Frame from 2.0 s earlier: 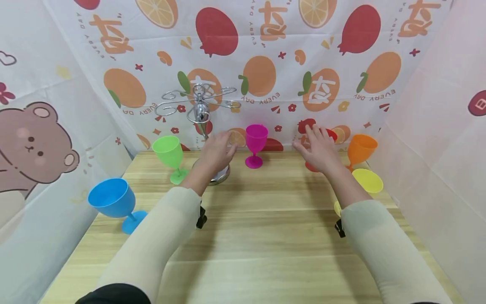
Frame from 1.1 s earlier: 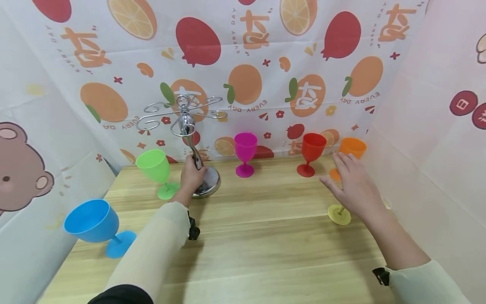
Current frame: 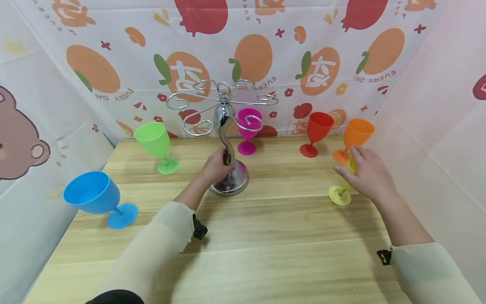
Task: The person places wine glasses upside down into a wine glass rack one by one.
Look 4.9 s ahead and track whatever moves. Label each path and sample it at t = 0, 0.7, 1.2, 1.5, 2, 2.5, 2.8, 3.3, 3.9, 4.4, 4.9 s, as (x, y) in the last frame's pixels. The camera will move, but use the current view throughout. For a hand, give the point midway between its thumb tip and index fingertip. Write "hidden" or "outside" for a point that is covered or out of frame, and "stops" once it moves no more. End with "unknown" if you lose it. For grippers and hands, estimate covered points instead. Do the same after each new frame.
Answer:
chrome wine glass rack: (222, 131) (237, 138) stops
yellow plastic wine glass: (349, 176) (349, 176) (352, 176) (353, 176) (344, 176) (327, 177) (320, 178) (298, 185) (281, 192) (279, 191) (272, 191)
left hand: (219, 161) (233, 170) (232, 171) (233, 170) (224, 164) (231, 177) (238, 180) (254, 190) (268, 194) (263, 192) (250, 185)
right hand: (332, 157) (336, 160) (337, 161) (339, 162) (334, 157) (328, 154) (324, 156) (303, 166) (286, 173) (283, 172) (278, 184)

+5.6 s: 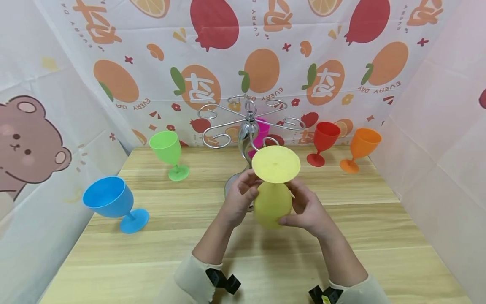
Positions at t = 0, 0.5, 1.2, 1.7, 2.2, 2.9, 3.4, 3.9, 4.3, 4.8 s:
yellow plastic wine glass: (273, 193) (279, 184) (280, 170) (277, 167) (271, 164) (257, 162) (255, 164) stops
left hand: (249, 180) (250, 176) (256, 178) (254, 174) (245, 169) (234, 168) (232, 168) (232, 171) stops
right hand: (265, 198) (269, 189) (272, 178) (270, 175) (267, 174) (255, 171) (253, 173) (251, 176) stops

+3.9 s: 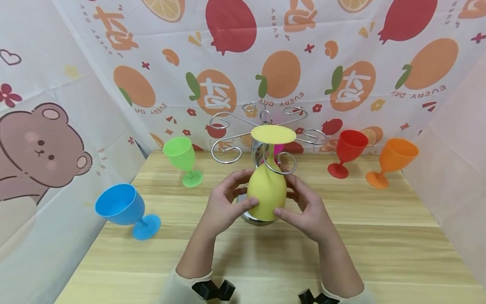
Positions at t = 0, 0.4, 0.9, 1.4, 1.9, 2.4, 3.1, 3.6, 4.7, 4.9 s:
yellow plastic wine glass: (268, 179) (267, 180) (267, 180) (271, 182) (276, 183) (281, 184) (284, 183) (282, 181) (279, 183) (279, 184)
left hand: (244, 185) (243, 186) (243, 187) (246, 189) (252, 191) (258, 192) (261, 190) (259, 186) (258, 191) (258, 193)
right hand: (264, 191) (265, 192) (265, 193) (268, 196) (274, 197) (280, 195) (282, 192) (278, 190) stops

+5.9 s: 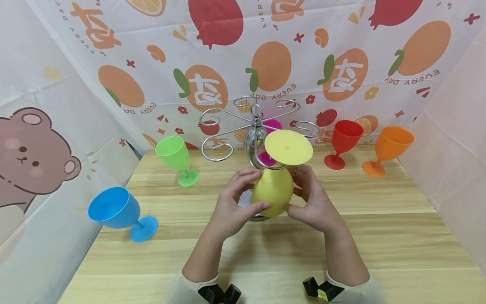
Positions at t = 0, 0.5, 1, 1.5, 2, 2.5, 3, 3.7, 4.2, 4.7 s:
left hand: (254, 190) (253, 186) (250, 186) (249, 189) (251, 191) (254, 191) (251, 189) (246, 184) (244, 173) (257, 173)
right hand: (275, 188) (274, 187) (269, 187) (268, 189) (269, 190) (271, 187) (269, 189) (265, 189) stops

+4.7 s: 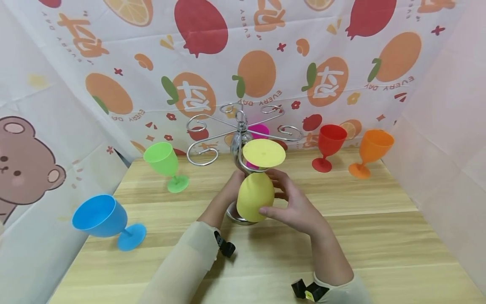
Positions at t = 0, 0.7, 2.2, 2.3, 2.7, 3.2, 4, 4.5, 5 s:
chrome wine glass rack: (238, 154) (238, 154) (242, 149) (243, 148) (244, 147) stops
yellow plastic wine glass: (257, 186) (256, 184) (276, 161) (278, 156) (279, 147) (283, 144) (285, 149) stops
left hand: (245, 177) (246, 177) (238, 171) (237, 170) (238, 165) (240, 166) (239, 172) stops
right hand: (250, 190) (251, 188) (268, 166) (268, 160) (268, 150) (271, 147) (286, 148) (332, 129) (350, 125)

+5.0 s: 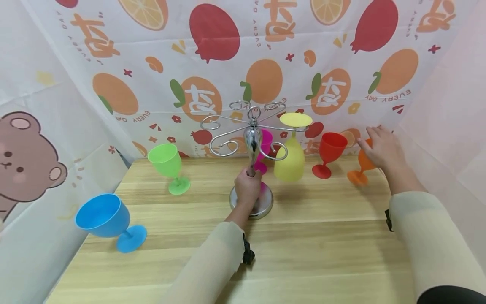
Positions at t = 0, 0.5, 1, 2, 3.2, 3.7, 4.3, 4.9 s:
orange plastic wine glass: (365, 160) (365, 159) (365, 159) (382, 209) (312, 236) (298, 210) (290, 203) (277, 206)
left hand: (243, 176) (243, 176) (244, 176) (247, 175) (260, 207) (278, 211) (273, 206) (266, 203)
right hand: (351, 133) (350, 142) (350, 142) (341, 171) (276, 192) unknown

